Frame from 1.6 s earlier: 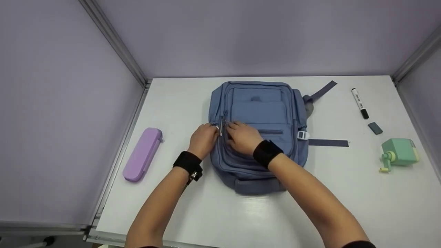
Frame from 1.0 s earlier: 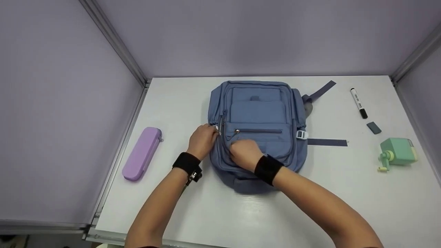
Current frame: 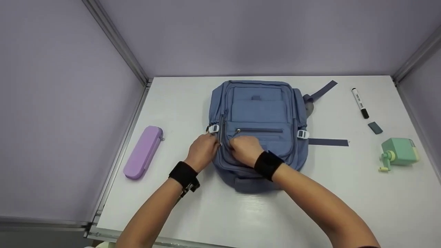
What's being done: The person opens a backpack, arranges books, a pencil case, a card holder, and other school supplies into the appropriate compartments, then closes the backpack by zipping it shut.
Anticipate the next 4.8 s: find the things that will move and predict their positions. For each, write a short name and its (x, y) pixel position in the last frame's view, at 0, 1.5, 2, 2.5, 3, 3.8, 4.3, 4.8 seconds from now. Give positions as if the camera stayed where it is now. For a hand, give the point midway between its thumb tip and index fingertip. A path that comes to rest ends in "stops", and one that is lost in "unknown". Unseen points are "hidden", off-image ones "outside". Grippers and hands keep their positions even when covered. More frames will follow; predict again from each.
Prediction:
left hand: (219, 143) (221, 155) (221, 155) (221, 154) (222, 153) (236, 162) (233, 163) (235, 160)
right hand: (235, 148) (247, 159) (264, 166) (266, 159) (243, 163) (242, 162) (237, 164) (242, 164)

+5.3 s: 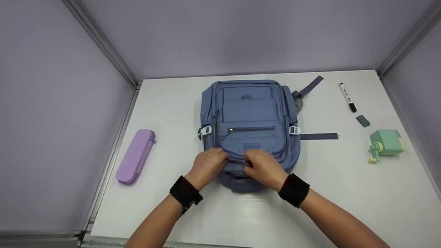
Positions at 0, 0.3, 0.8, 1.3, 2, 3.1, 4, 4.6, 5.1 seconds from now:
left hand: (228, 159) (229, 158) (239, 163) (237, 161) (237, 160) (273, 157) stops
right hand: (249, 165) (250, 165) (242, 166) (250, 163) (273, 160) (284, 155) (291, 149) (293, 138) (294, 126)

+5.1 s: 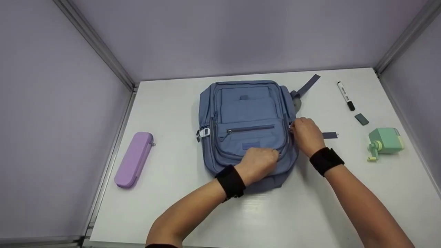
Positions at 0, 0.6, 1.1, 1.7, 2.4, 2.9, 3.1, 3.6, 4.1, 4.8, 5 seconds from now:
green crank pencil sharpener: (385, 141) (385, 141) (385, 141) (385, 141) (385, 141) (385, 141) (385, 141) (385, 141) (384, 141) (378, 133) (353, 122)
left hand: (273, 159) (271, 160) (271, 161) (271, 161) (271, 150) (242, 142) (241, 132) (240, 120) (240, 116) stops
right hand: (293, 127) (290, 114) (289, 113) (288, 116) (278, 143) (281, 131) (284, 129) (357, 120) (388, 135) (382, 125) (356, 115)

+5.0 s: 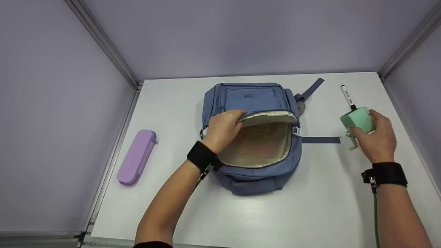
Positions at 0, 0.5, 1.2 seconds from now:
green crank pencil sharpener: (358, 123) (280, 145) (272, 135)
right hand: (360, 118) (282, 134) (267, 126)

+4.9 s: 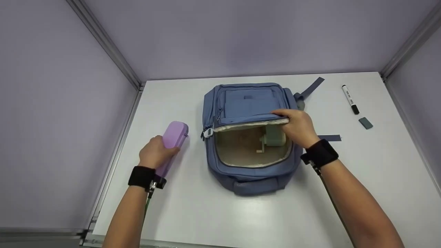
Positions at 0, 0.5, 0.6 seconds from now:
purple pencil case: (170, 148) (201, 159) (210, 159)
left hand: (173, 146) (207, 155) (215, 155)

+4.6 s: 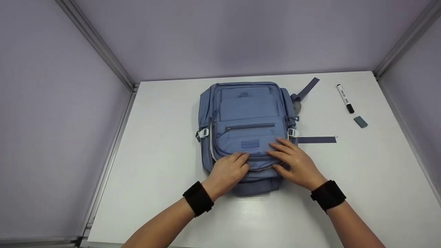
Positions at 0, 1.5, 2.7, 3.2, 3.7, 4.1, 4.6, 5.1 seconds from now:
left hand: (244, 164) (274, 138) (287, 128) unknown
right hand: (271, 157) (285, 114) (291, 121) (292, 130) (293, 143) (293, 151) stops

